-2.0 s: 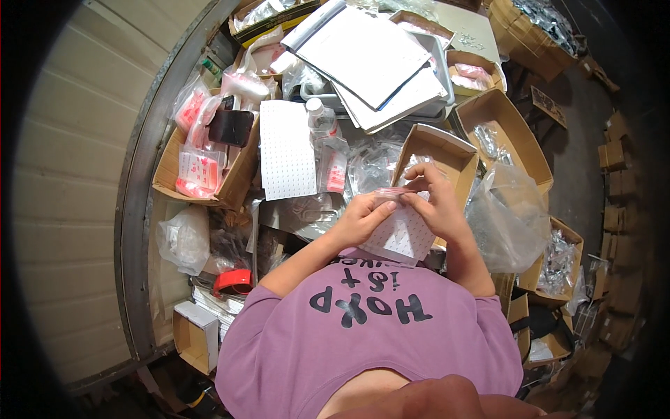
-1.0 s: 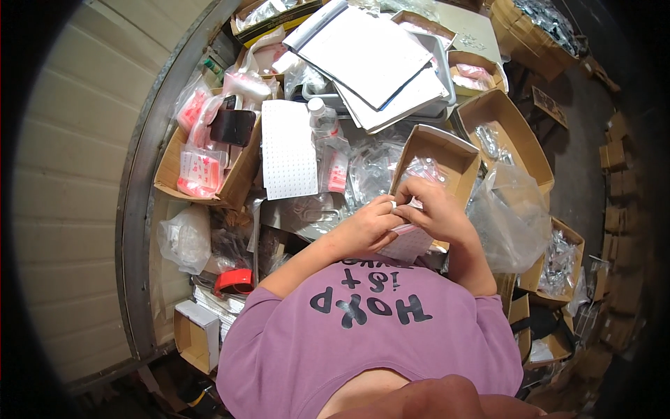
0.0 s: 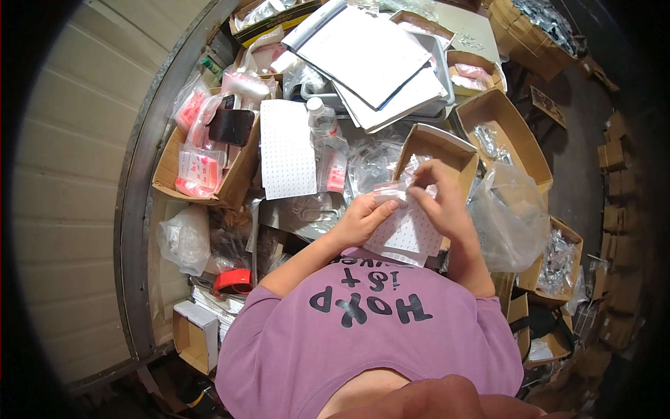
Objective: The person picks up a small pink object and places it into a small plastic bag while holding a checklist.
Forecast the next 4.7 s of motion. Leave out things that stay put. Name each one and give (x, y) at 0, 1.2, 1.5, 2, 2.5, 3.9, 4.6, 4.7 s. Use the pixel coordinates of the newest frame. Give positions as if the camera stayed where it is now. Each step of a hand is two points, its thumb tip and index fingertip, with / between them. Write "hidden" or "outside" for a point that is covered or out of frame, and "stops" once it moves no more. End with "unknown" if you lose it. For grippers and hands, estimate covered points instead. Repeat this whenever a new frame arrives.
folded white sticker sheet: (404, 233) (395, 217) (395, 217) (393, 230) (394, 232) (401, 225) stops
small clear zip bag: hidden (377, 194) (378, 193) (385, 195) (392, 198) (403, 180) hidden hidden
left hand: (394, 205)/(404, 207) (386, 207)/(390, 204) (385, 203)/(389, 203) (389, 200)/(396, 201) (390, 208)/(400, 199) (391, 208)/(401, 208) (373, 179)/(395, 190) (374, 179)/(396, 191)
right hand: (414, 189)/(417, 175) (421, 202)/(419, 191) (424, 201)/(424, 192) (407, 200)/(404, 190) (399, 194)/(400, 174) (410, 183)/(415, 166) (393, 196)/(397, 186) (401, 191)/(404, 183)

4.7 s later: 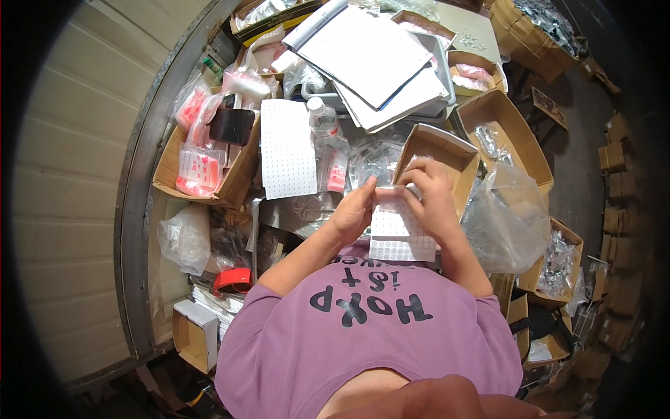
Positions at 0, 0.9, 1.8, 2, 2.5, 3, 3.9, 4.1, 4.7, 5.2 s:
folded white sticker sheet: (400, 228) (352, 209) (287, 211) (285, 210) (309, 165) (320, 170) (335, 204) (322, 196) (283, 182) (356, 210)
stack of pink-striped zip bags: (335, 172) (335, 172) (334, 177) (329, 173) (324, 174) (340, 191) (371, 226) (362, 218) (356, 202) (371, 211)
clear wrapper with red print: hidden hidden hidden hidden hidden hidden hidden hidden (362, 198) (376, 212)
small clear zip bag: (389, 199) (418, 184) hidden hidden hidden hidden hidden hidden hidden hidden
left hand: (375, 179)/(397, 191) (326, 203)/(337, 192) (268, 209)/(271, 200) (267, 208)/(269, 199) (321, 190)/(296, 168) (336, 199)/(312, 173) (360, 234)/(318, 211) (348, 229)/(307, 201) (322, 210)/(271, 193) (354, 205)/(355, 201)
right hand: (402, 191)/(405, 184) (422, 195)/(425, 182) (338, 159)/(335, 159) (343, 158)/(345, 157) (347, 182)/(353, 181) (340, 210)/(353, 208) (377, 227)/(381, 221) (385, 216)/(375, 204) (366, 205)/(358, 183) (376, 211)/(363, 196)

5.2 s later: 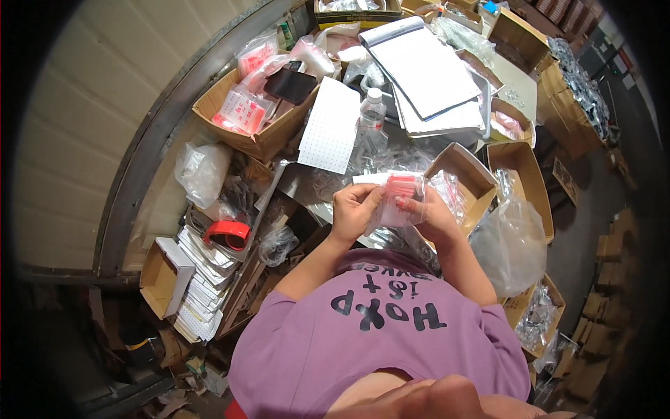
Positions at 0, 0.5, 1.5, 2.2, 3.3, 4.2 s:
folded white sticker sheet: (381, 197) (389, 189) (444, 190) (420, 227) (419, 234) (418, 237)
stack of pink-striped zip bags: (401, 195) (458, 204) (554, 340) (423, 209) (403, 217) (413, 190)
clear wrapper with red print: (399, 203) (402, 196) (557, 353) hidden hidden hidden
left hand: (381, 191)/(382, 189) (383, 178)/(384, 178) (437, 168)/(441, 165) (423, 221)/(430, 209) (411, 225)/(419, 216) (420, 209)/(423, 207)
right hand: (402, 200)/(392, 186) (466, 202)/(447, 178) (548, 337)/(547, 340) (421, 223)/(428, 201) (434, 226)/(437, 211) (427, 203)/(430, 188)

